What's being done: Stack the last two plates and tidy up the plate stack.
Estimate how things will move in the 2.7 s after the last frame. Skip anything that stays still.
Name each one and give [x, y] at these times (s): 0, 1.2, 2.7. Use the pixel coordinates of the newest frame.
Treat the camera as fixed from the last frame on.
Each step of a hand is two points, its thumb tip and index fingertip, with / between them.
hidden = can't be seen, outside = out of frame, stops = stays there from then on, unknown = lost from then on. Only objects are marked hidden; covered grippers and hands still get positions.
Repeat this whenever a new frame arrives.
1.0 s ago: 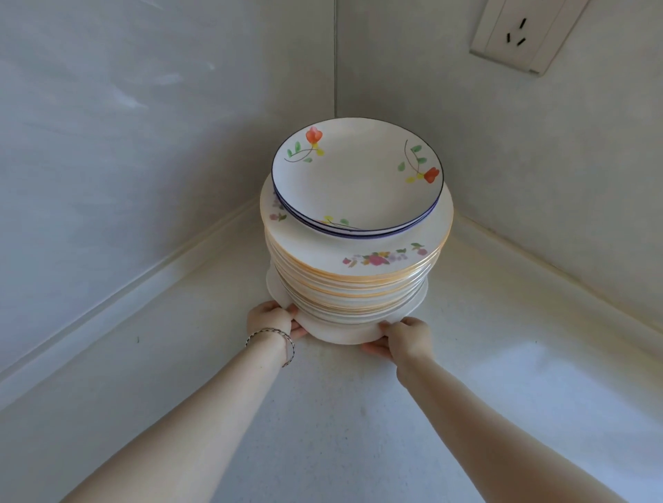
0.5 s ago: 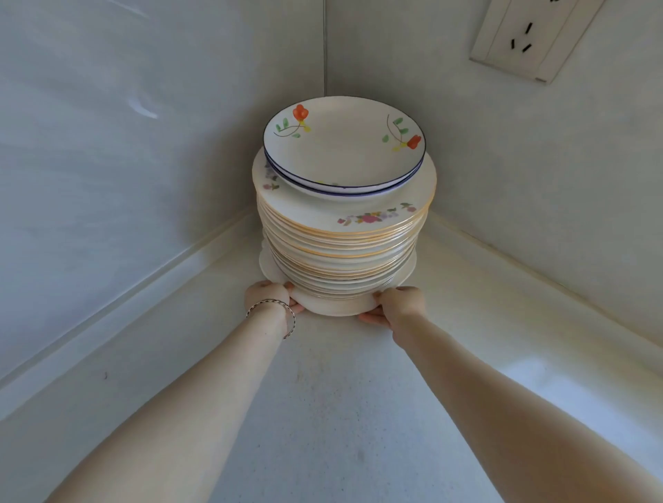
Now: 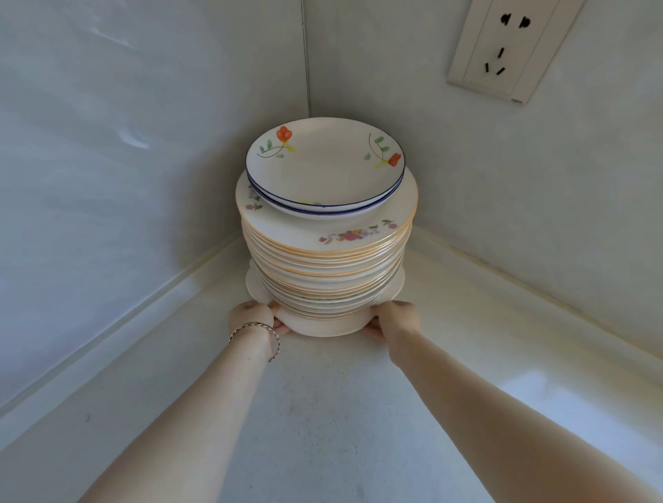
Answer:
left hand: [283, 306]/[273, 299] [229, 185]/[196, 159] [251, 181]/[242, 169]
right hand: [374, 314]/[366, 306] [436, 173]/[437, 163] [383, 168]/[405, 155]

